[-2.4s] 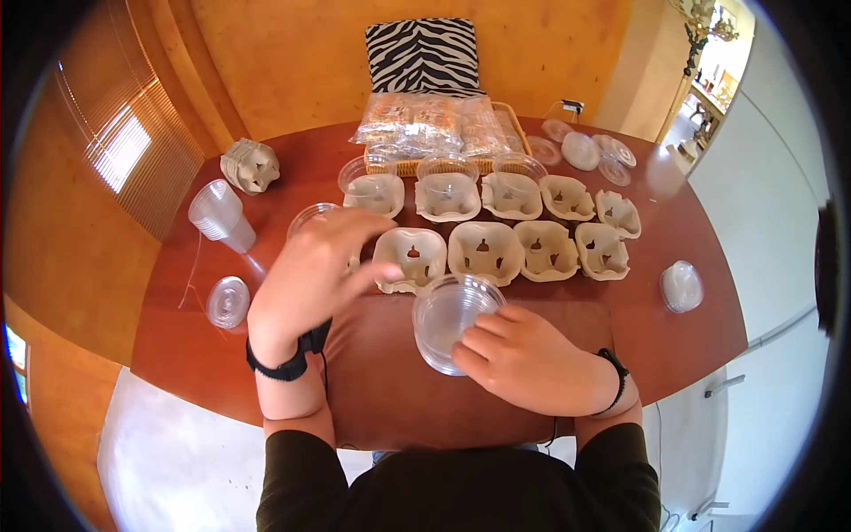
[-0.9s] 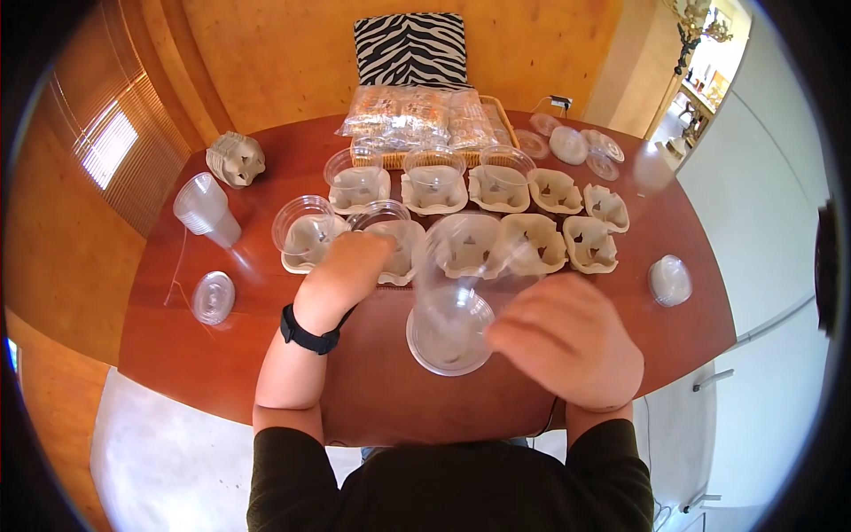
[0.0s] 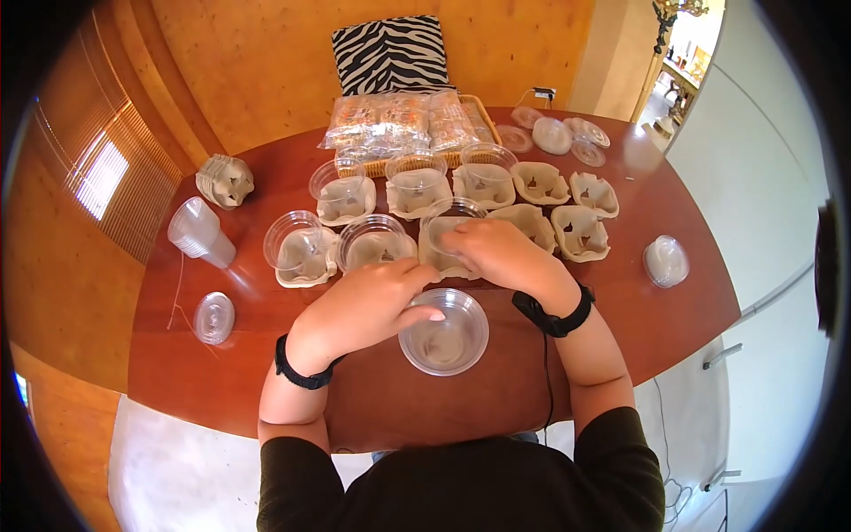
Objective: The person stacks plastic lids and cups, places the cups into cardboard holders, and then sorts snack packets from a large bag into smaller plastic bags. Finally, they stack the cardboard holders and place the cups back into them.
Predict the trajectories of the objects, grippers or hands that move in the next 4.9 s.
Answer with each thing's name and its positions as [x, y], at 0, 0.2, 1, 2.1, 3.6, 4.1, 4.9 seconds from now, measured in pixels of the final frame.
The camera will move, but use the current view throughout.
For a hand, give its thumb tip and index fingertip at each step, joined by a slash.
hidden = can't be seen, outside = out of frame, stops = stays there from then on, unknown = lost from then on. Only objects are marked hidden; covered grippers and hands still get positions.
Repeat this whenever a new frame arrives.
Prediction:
clear plastic cup: hidden hidden [469, 259] [530, 219] [548, 218] stops
clear plastic cup stack: [443, 331] [444, 334] [444, 329] [439, 318] [484, 325] [489, 285] [463, 284]
left hand: [437, 315]/[430, 285] [431, 318]/[429, 294] [404, 259]/[391, 235] [419, 360]/[418, 355] [480, 341]/[505, 286] [479, 326]/[482, 316] [451, 290]/[460, 260]
right hand: [460, 258]/[460, 248] [459, 265]/[459, 252] [516, 314]/[517, 311] [522, 239]/[529, 228] [561, 183]/[556, 180] [548, 241]/[538, 219] [501, 286]/[507, 267]

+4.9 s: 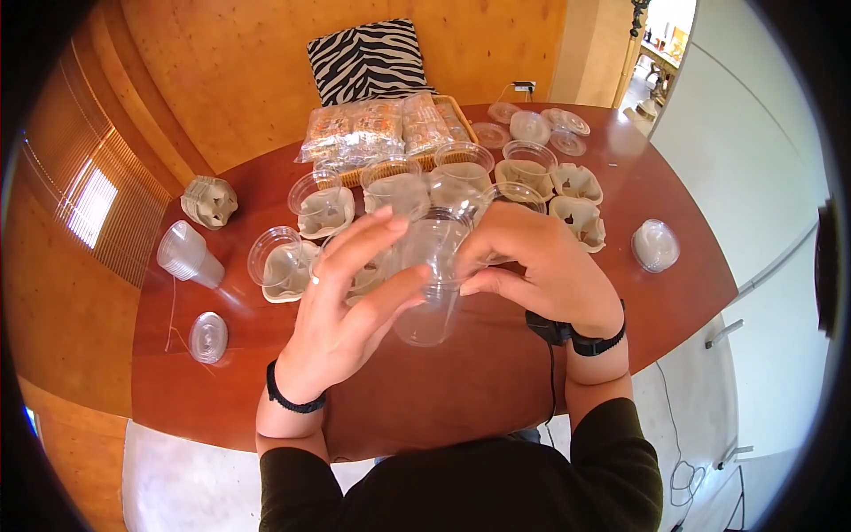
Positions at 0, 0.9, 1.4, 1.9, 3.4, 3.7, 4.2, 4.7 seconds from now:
clear plastic cup: [449, 226] [591, 160] [581, 170] stops
clear plastic cup stack: [428, 290] [434, 254] [439, 260] [469, 285] [585, 222] stops
stack of clear plastic lids: [656, 245] [656, 245] [656, 245] [656, 245] [656, 245] [653, 245] [654, 238] [569, 222]
left hand: [420, 297]/[420, 267] [402, 315]/[420, 300] [410, 323]/[428, 303] [440, 353]/[454, 340] [425, 328]/[430, 309] [420, 330]/[425, 311] [413, 333]/[417, 312] [453, 356]/[418, 217]
right hand: [468, 289]/[472, 269] [599, 171]/[591, 166] [586, 177]/[585, 141] [498, 369]/[482, 330] [616, 210]/[624, 191] [631, 257]/[665, 213] [638, 249]/[662, 213] [573, 276]/[581, 125]

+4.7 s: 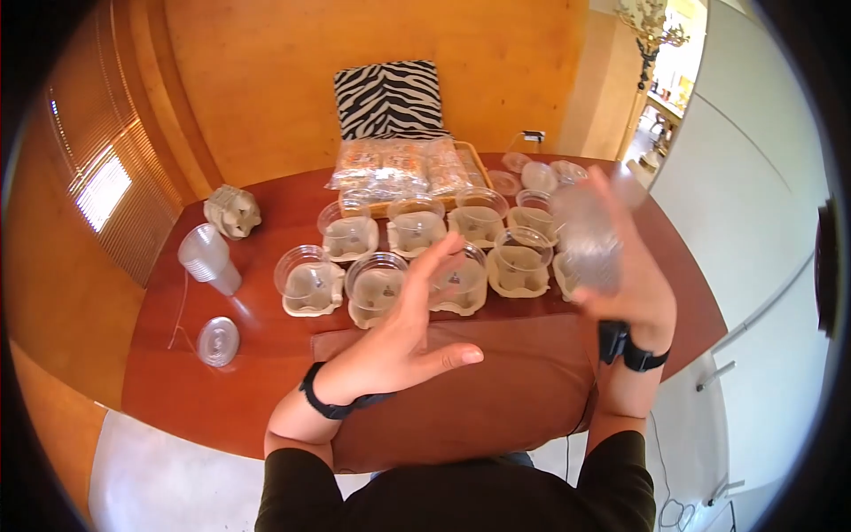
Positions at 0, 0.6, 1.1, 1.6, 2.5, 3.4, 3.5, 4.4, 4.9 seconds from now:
stack of clear plastic lids: [588, 239] [423, 266] [449, 221] [419, 266] [403, 373] stops
clear plastic lid: hidden hidden [353, 271] [304, 269] [315, 276] [319, 279] [314, 277] [305, 268] [305, 268]
left hand: [485, 356]/[465, 244] [437, 327]/[420, 217] [372, 320]/[351, 192] [320, 291]/[298, 232] [338, 302]/[322, 240] [325, 275]/[318, 247] [325, 274]/[311, 245] [361, 278]/[369, 244] [364, 312]/[362, 247]
right hand: [578, 299]/[589, 181] [447, 357]/[454, 212] [477, 306]/[490, 175] [435, 329]/[442, 207] [436, 399]/[377, 359] [438, 409]/[412, 381] [434, 411]/[417, 387] [399, 261]/[401, 254] [386, 259]/[385, 232]

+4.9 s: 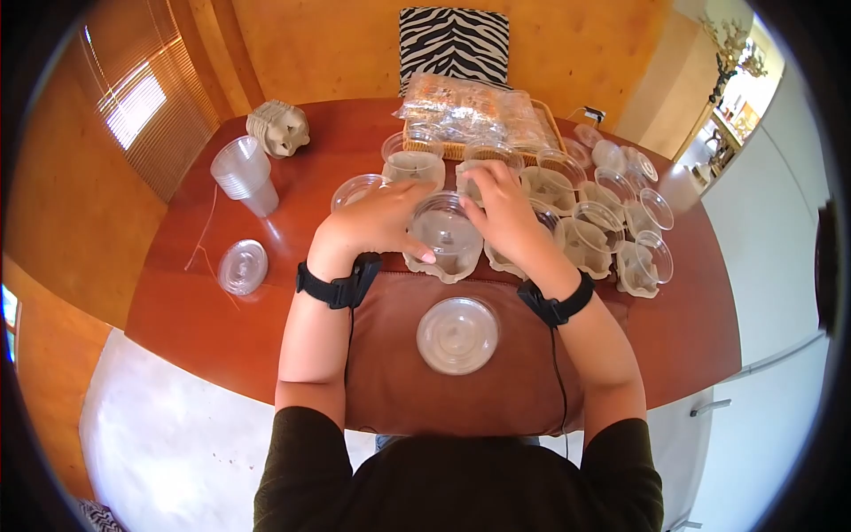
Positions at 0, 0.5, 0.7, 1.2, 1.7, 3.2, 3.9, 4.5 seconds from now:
clear plastic lid: [445, 226] [446, 222] [443, 221] [446, 224] [444, 228] [420, 214] stops
clear plastic lid: hidden hidden hidden hidden hidden [552, 215] [526, 228] [524, 228]
left hand: [426, 258]/[436, 186] [416, 255]/[427, 188] [421, 258]/[432, 192] [417, 260]/[430, 189] [451, 267]/[468, 198] [548, 230]/[558, 167] [504, 255]/[537, 221] [505, 260]/[537, 227]
right hand: [461, 204]/[466, 174] [429, 253]/[430, 205] [430, 255]/[431, 206] [446, 361]/[438, 307] [471, 378]/[459, 327] [583, 204]/[585, 177] [545, 251]/[548, 222] [542, 268]/[547, 231]

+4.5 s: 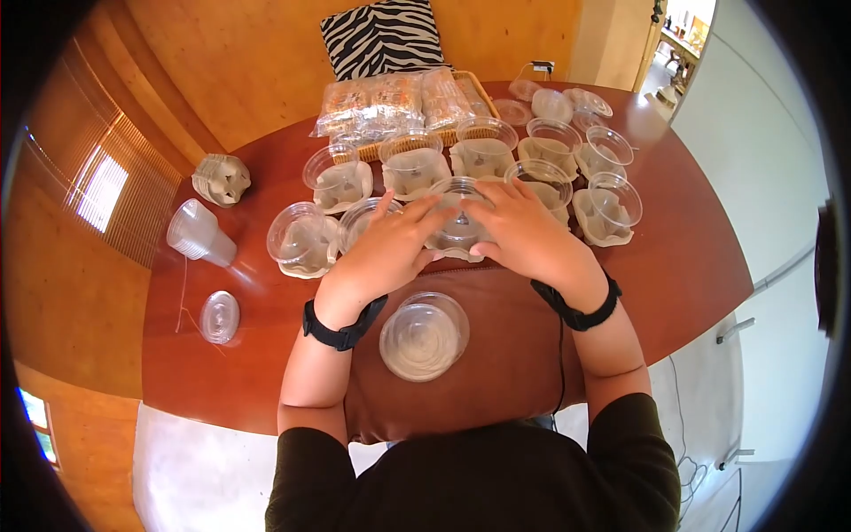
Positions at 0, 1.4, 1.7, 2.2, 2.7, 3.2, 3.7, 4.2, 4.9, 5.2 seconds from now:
clear plastic lid: hidden [556, 177] [549, 182] [540, 195] stops
clear plastic lid: hidden hidden hidden hidden hidden hidden [428, 322] [438, 281] [337, 147] [333, 172]
left hand: [432, 252]/[454, 209] [534, 187]/[554, 171] [529, 202]/[549, 187] [550, 220]/[557, 184] [546, 217]/[555, 188] [417, 257]/[420, 215] [420, 266]/[409, 238] [428, 277]/[413, 252] [328, 157]/[341, 129] [353, 172]/[351, 148]
right hand: [477, 248]/[470, 209] [583, 165]/[580, 162] [576, 186]/[566, 179] [562, 202]/[567, 186] [562, 201]/[562, 183] [428, 319]/[438, 302] [436, 302]/[443, 292] [457, 241]/[460, 234] [440, 351]/[426, 323] [444, 340]/[430, 312]

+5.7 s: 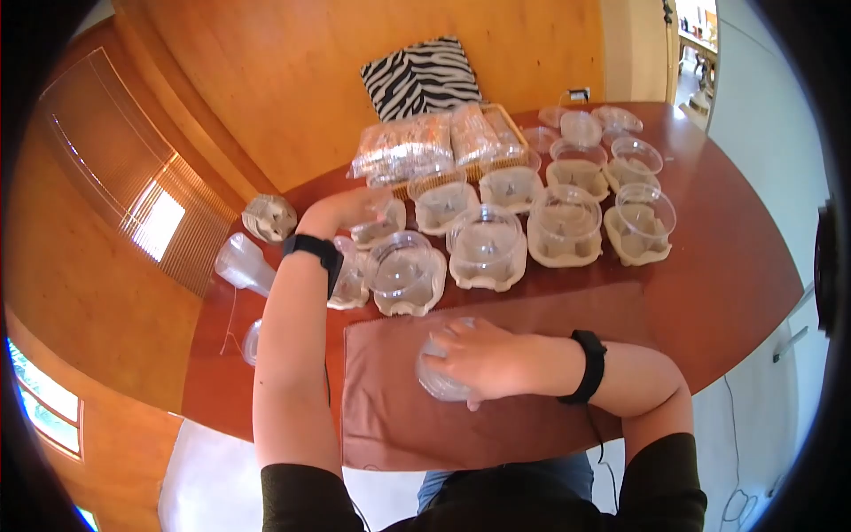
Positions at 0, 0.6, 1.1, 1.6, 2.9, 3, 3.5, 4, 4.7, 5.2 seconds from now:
clear plastic lid: hidden hidden [445, 316] [410, 179] [437, 184] stops
clear plastic lid: hidden hidden hidden hidden [477, 336] [481, 330] [449, 331] [482, 203] [454, 209] [430, 227]
left hand: [381, 219]/[392, 194] [401, 175]/[386, 137] [422, 259]/[448, 211] [401, 177]/[389, 140] [444, 199]/[449, 175] [445, 201]/[450, 178] [446, 180]/[453, 140] [459, 213]/[457, 209] [454, 218]/[456, 219] [402, 219]/[419, 229]
right hand: [479, 404]/[426, 363] [482, 393]/[422, 362] [477, 328]/[440, 311] [462, 279]/[469, 235] [475, 391]/[447, 368] [474, 382]/[458, 371] [495, 347]/[486, 339] [517, 186]/[515, 174] [465, 270]/[449, 154] [459, 235]/[393, 209]

